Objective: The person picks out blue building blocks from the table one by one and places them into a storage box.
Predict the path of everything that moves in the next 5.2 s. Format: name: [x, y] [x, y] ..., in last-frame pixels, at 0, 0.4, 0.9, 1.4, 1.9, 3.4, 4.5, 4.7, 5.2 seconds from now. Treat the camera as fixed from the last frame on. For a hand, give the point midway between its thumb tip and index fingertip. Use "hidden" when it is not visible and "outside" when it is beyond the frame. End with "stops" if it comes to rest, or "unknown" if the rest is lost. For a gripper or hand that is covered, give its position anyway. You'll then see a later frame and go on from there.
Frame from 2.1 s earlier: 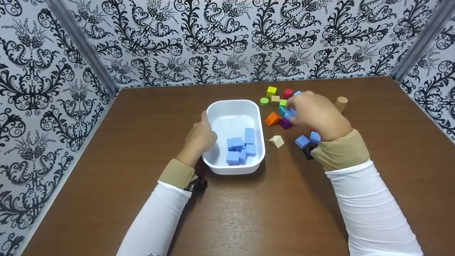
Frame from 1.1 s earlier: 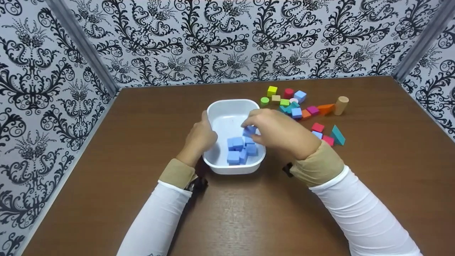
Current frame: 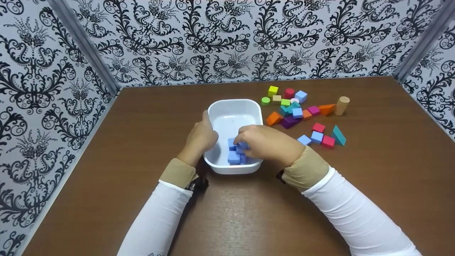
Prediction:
light blue cube block: [297, 112] [297, 112] [297, 112] hidden hidden [296, 114] [309, 110] [306, 109] [284, 114]
right hand: [240, 151] [241, 151] [241, 144] [262, 127] [284, 117] [297, 118] [307, 113] [303, 113] [283, 119]

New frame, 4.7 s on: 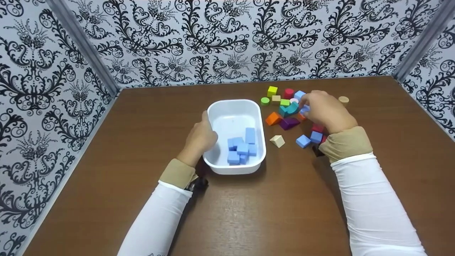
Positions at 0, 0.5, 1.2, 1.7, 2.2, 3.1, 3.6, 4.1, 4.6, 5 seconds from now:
light blue cube block: [305, 110] [283, 114] [253, 126] [245, 135] [244, 137] [250, 137] stops
right hand: [302, 113] [282, 120] [250, 132] [241, 140] [241, 143] [244, 137] [258, 122] [282, 108] [304, 104] [305, 100]

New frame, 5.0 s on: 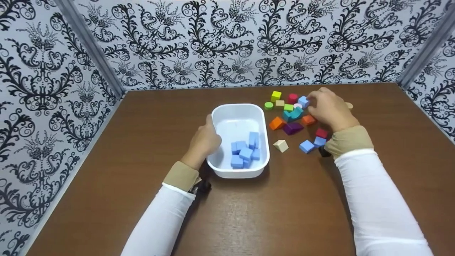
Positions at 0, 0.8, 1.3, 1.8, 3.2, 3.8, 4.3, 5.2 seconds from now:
light blue cube block: [304, 102] [302, 101] [306, 105] [302, 102] [258, 126] [250, 139] [241, 139] [246, 139]
right hand: [309, 105] [303, 104] [307, 106] [303, 104] [253, 131] [245, 148] [238, 144] [244, 142]

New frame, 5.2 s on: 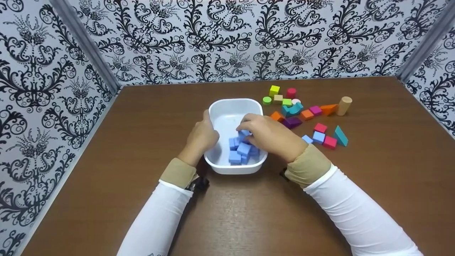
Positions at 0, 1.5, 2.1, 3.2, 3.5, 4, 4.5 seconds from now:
light blue cube block: [307, 139] [307, 139] [301, 143] [298, 136] [297, 132] [290, 123] [273, 127]
right hand: [242, 138] [302, 137] [308, 147] [301, 141] [298, 136] [289, 127] [271, 131]

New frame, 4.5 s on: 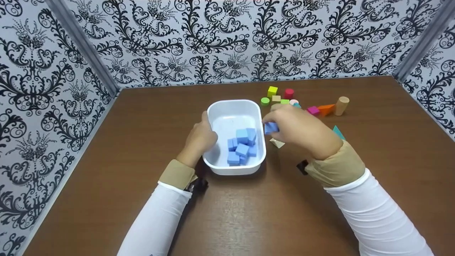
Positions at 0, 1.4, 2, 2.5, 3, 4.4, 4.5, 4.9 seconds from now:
light blue cube block: [271, 128] [251, 149] [252, 160] stops
light blue cube block: [315, 139] [315, 139] [315, 139] [315, 139] [315, 139] [315, 140] [313, 140] [304, 139]
right hand: [269, 132] [246, 155] [247, 151] [264, 135] [288, 122] [316, 140] [315, 141] [308, 139]

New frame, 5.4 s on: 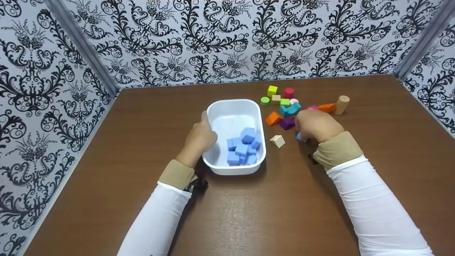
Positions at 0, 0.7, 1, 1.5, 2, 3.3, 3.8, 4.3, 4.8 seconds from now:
light blue cube block: [299, 136] [294, 124] [286, 120] [270, 123] [256, 132] [249, 145] [250, 147] stops
right hand: [305, 137] [295, 125] [287, 124] [268, 127] [253, 139] [246, 153] [245, 150] [246, 146] [271, 114]

